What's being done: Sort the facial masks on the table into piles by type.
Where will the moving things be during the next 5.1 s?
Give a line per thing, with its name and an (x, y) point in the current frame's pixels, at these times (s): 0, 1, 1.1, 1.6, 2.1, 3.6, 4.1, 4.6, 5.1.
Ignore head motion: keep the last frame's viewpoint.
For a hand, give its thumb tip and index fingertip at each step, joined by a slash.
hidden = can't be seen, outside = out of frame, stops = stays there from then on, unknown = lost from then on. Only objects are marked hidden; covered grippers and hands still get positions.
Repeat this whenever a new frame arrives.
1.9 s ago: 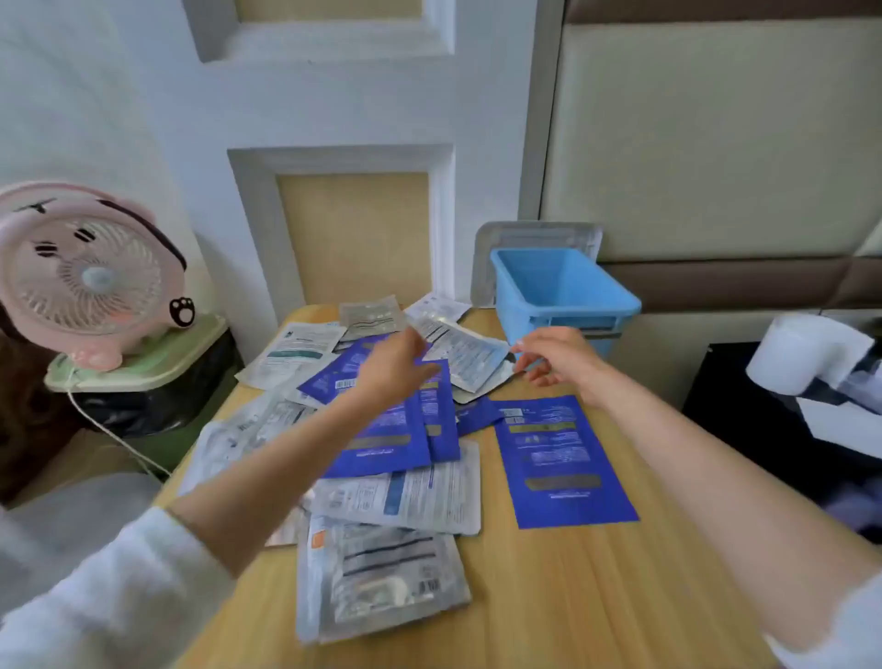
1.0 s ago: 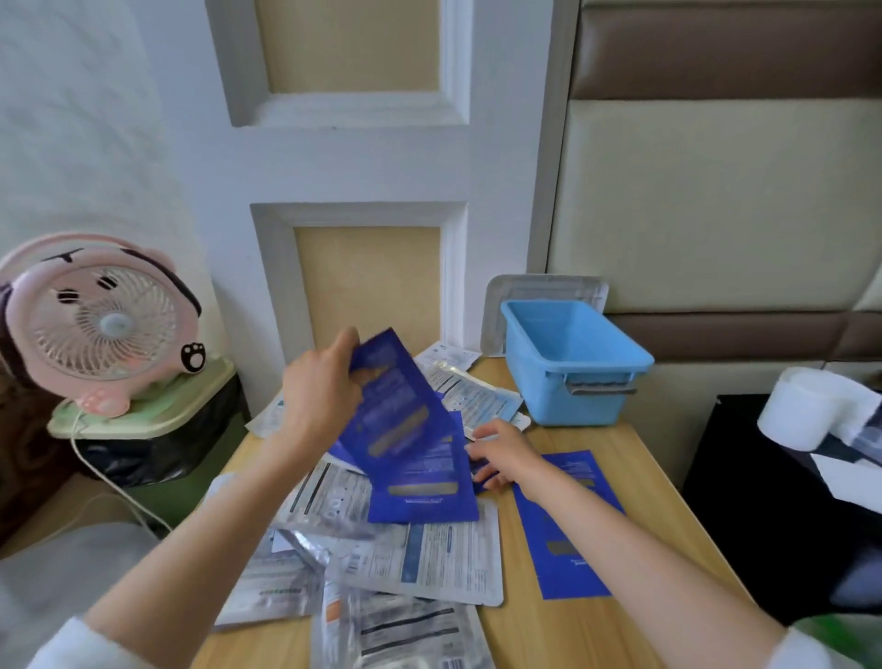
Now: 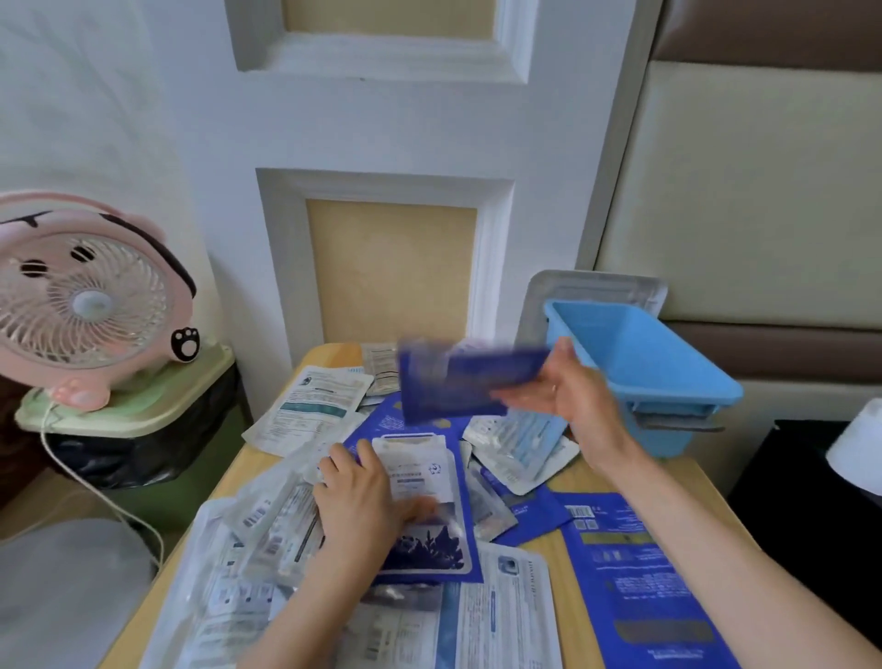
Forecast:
dark blue mask packet: (420, 510) (343, 513) (339, 513) hidden hidden hidden hidden hidden hidden
dark blue mask packet: (469, 379) (397, 461) (395, 463) (521, 482) (520, 524) hidden hidden hidden hidden
dark blue mask packet: (393, 418) (430, 406) (426, 399) (441, 496) (434, 499) hidden hidden hidden hidden
dark blue mask packet: (641, 586) (641, 586) (641, 586) (641, 586) (651, 602) (444, 500) hidden hidden hidden
dark blue mask packet: (531, 513) (531, 513) (531, 513) (531, 513) (531, 513) (570, 344) (472, 482) (510, 460) (548, 462)
left hand: (428, 494)/(363, 453) (364, 466)/(336, 446) (365, 466)/(328, 432) (437, 454)/(417, 432) (420, 481)/(422, 443) (417, 470)/(433, 464) (459, 452)/(461, 476) (490, 449)/(483, 440) (447, 404)/(464, 404)
right hand: (538, 347)/(497, 382) (436, 411)/(451, 410) (438, 414)/(451, 414) (384, 429)/(381, 432) (614, 566)/(578, 481) (567, 323)/(554, 290) (440, 559)/(418, 525) (568, 502)/(600, 468) (629, 420)/(600, 398)

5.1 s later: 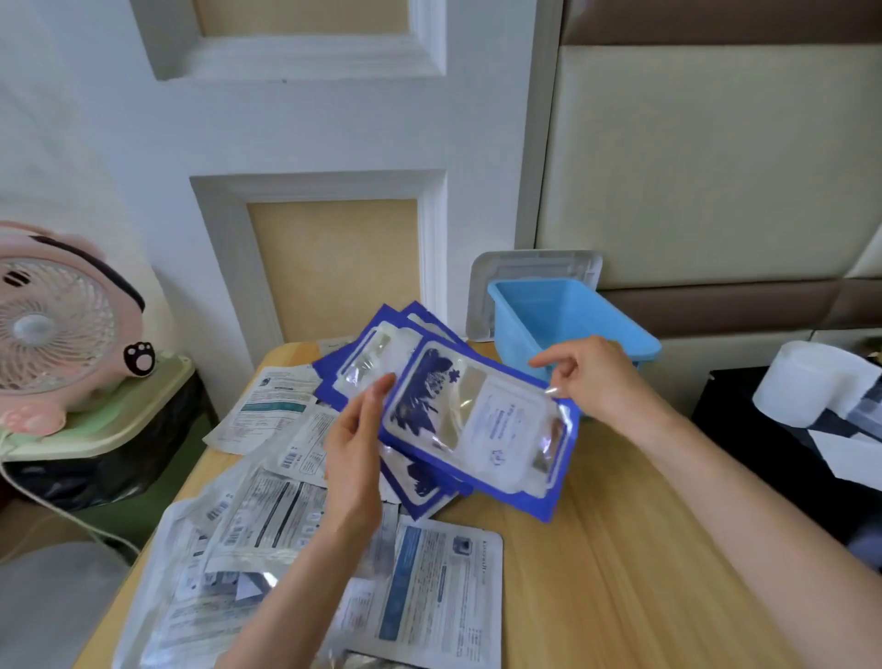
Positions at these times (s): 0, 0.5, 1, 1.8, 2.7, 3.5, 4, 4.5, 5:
dark blue mask packet: (480, 428) (552, 481) (590, 537) (571, 546) stops
orange illustrated mask packet: (306, 448) (306, 448) (306, 448) (361, 415) (226, 526) stops
blue illustrated mask packet: (420, 586) (420, 586) (420, 586) (391, 617) (406, 496) (434, 536) (422, 534) (409, 531) (388, 570)
silver mask packet with bottle picture: (273, 521) (273, 521) (273, 521) (273, 521) (301, 523) (401, 483) (415, 492) (519, 489) (569, 518)
left hand: (383, 386)/(402, 385) (505, 453)/(497, 437) (572, 473)/(532, 436) (334, 389)/(348, 395) (340, 601)/(352, 468) (385, 470)/(380, 472) (373, 467)/(389, 462) (401, 497)/(412, 479) (347, 435)/(334, 437)
right hand: (556, 383)/(530, 367) (484, 391)/(477, 409) (554, 461)/(556, 434) (451, 566)/(442, 496) (465, 405)/(445, 405) (470, 446)/(470, 459) (465, 448)/(478, 431) (553, 440)/(536, 405) (581, 467)/(572, 438)

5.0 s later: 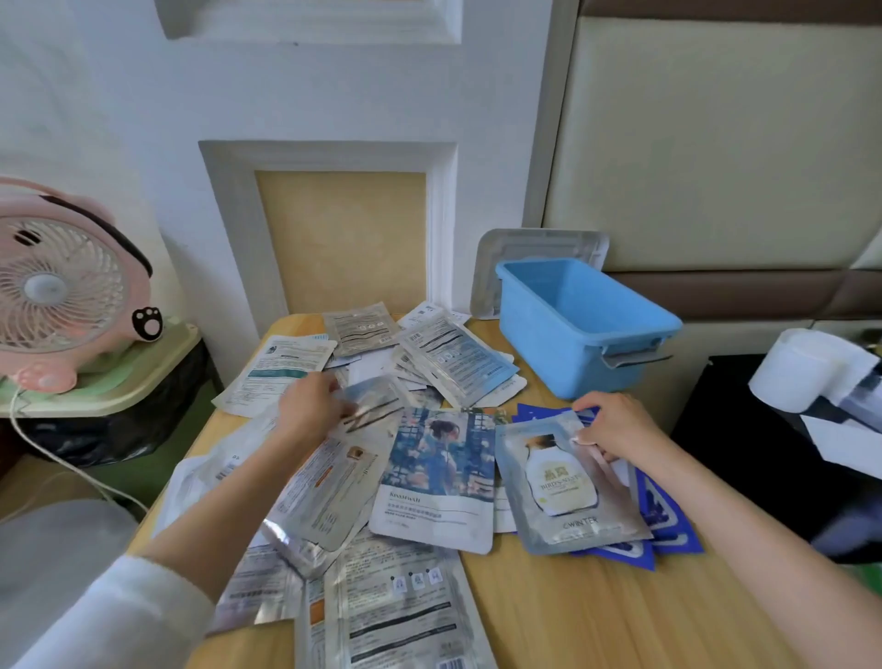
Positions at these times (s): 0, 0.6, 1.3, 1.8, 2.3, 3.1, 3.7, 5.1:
orange illustrated mask packet: (234, 455) (234, 455) (234, 455) (297, 490) (391, 350) (436, 478) (439, 434) (439, 434)
silver mask packet with bottle picture: (369, 410) (449, 475) (483, 488) (495, 496) (551, 490) stops
silver mask packet with bottle picture: (328, 497) (328, 497) (328, 497) (328, 497) (328, 497) (283, 510) (278, 389) (526, 392)
white mask packet with teal label: hidden hidden hidden hidden (346, 446) (346, 446) (346, 446) (304, 498)
left hand: (352, 403)/(339, 404) (409, 497)/(397, 492) (444, 496)/(455, 461) (345, 484)/(331, 428) (355, 345)/(341, 350) (320, 506)/(328, 440) (276, 351)/(267, 346) (306, 470)/(288, 454)
right hand: (578, 440)/(571, 413) (553, 393)/(541, 390) (493, 437)/(485, 412) (522, 441)/(506, 403) (493, 365)/(471, 393) (430, 460)/(426, 409) (425, 498)/(431, 528) (541, 381)/(540, 364)

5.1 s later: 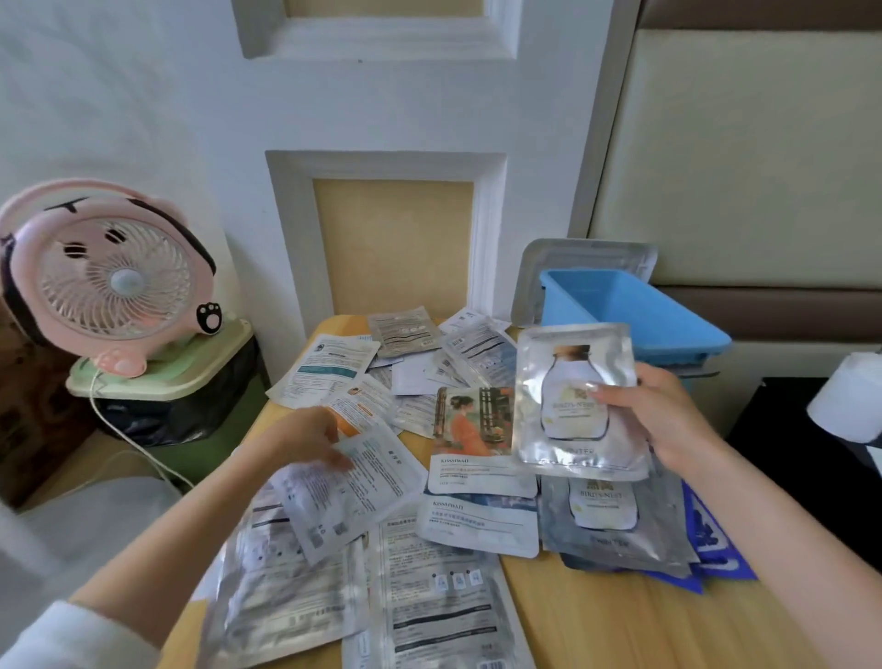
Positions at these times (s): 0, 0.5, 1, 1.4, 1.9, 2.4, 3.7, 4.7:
silver mask packet with bottle picture: (576, 400) (614, 473) (612, 480) stops
white mask packet with teal label: (351, 490) (367, 390) (462, 436) (483, 440) (448, 414) (388, 456) stops
orange illustrated mask packet: (356, 411) (356, 411) (356, 411) (356, 411) (351, 412) (402, 325) (496, 462) (496, 462)
silver mask packet with bottle picture: (283, 579) (283, 579) (283, 579) (283, 579) (283, 579) (283, 579) (456, 415) (528, 351)
silver mask packet with bottle picture: hidden hidden hidden hidden hidden hidden (427, 424) (396, 367)
left hand: (351, 464)/(335, 447) (353, 377)/(332, 341) (507, 451)/(512, 463) (471, 444)/(470, 426) (357, 429)/(321, 406) (424, 398)/(423, 377) (404, 357)/(403, 359) (370, 371)/(373, 379)
right hand: (587, 392)/(586, 374) (623, 452)/(641, 448) (469, 400)/(477, 381) (505, 393)/(500, 381) (471, 397)/(461, 386) (385, 358)/(387, 349) (454, 384)/(428, 411) (562, 356)/(566, 373)

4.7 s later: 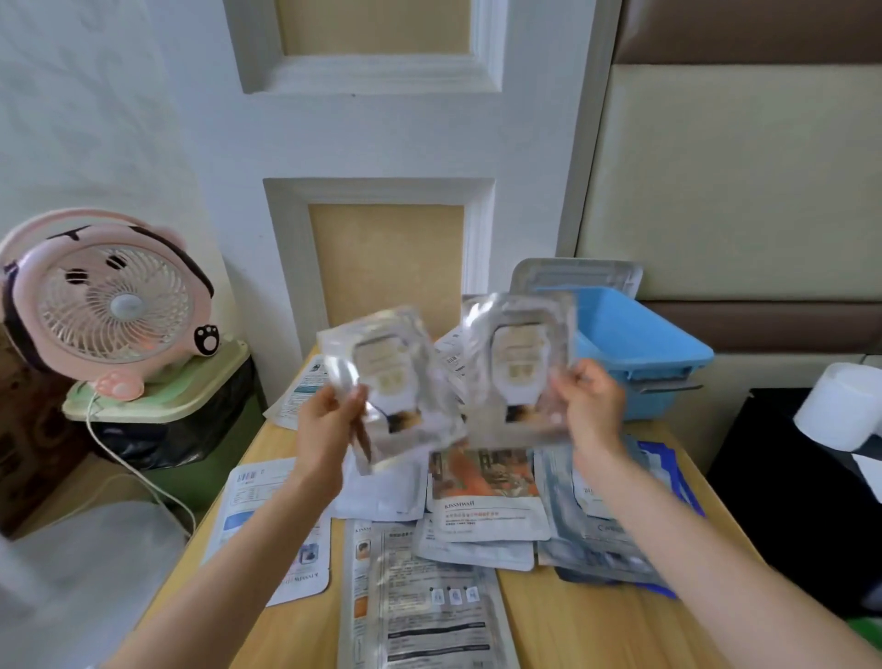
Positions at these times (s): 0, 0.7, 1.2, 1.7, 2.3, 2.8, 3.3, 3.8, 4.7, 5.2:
silver mask packet with bottle picture: (517, 368) (544, 396) (611, 492) (611, 492) hidden hidden hidden hidden hidden hidden
silver mask packet with bottle picture: (390, 386) (350, 393) (421, 424) (563, 370) (618, 496) (622, 509) stops
blue illustrated mask packet: (269, 531) (269, 531) (269, 531) (269, 531) (259, 537) (334, 460) (496, 448) (484, 475) (487, 532) (487, 532)
silver mask packet with bottle picture: (436, 604) (436, 604) (436, 604) (436, 604) (436, 604) (436, 604) (436, 604) (436, 604) (452, 590) (406, 411)
orange illustrated mask packet: (357, 600) (357, 600) (357, 600) (357, 600) (357, 600) (357, 600) (357, 600) (357, 600) (437, 613) (471, 400)
left hand: (366, 390)/(369, 397) (320, 395)/(320, 387) (399, 396)/(400, 363) (313, 423)/(254, 397) (272, 517)/(212, 470) (344, 416)/(333, 419) (386, 432)/(406, 450) (386, 475)/(339, 445) (417, 619)/(428, 589) (450, 478)/(465, 446)
right hand: (551, 372)/(556, 389) (563, 329)/(549, 347) (506, 367)/(496, 332) (581, 384)/(568, 379) (631, 510)/(686, 529) (524, 425)/(502, 466) (503, 420)/(503, 400) (524, 453)/(503, 391) (457, 482)/(445, 486) (474, 415)/(471, 393)

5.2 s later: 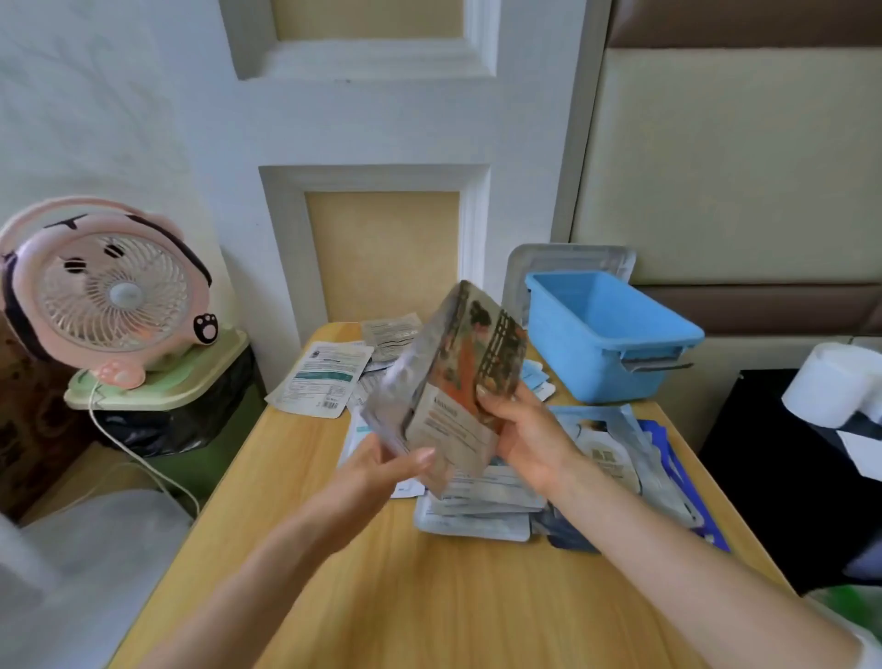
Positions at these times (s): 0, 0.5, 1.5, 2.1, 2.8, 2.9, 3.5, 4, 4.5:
silver mask packet with bottle picture: (407, 386) (441, 429) (534, 411) (596, 472) stops
orange illustrated mask packet: (469, 379) (556, 343) (485, 470) stops
green illustrated mask packet: hidden hidden hidden hidden (482, 320) (477, 283) (489, 377) (559, 349) (497, 413)
bunch of green illustrated mask packets: hidden hidden hidden (485, 362) (482, 334) (477, 310) (444, 314) (453, 372) (444, 372)
left hand: (449, 449)/(464, 420) (402, 408)/(423, 420) (493, 403)/(467, 363) (455, 362)/(424, 360) (470, 333)/(467, 325) (463, 308)/(466, 301) (445, 363)/(463, 371) (421, 361)/(426, 354) (424, 384)/(424, 381)
right hand: (471, 393)/(469, 373) (567, 356)/(562, 352) (578, 292)/(582, 304) (517, 375)/(520, 358) (495, 340)/(506, 308) (504, 310)/(509, 293) (501, 369)/(510, 340) (577, 338)/(587, 343) (511, 368)/(529, 357)

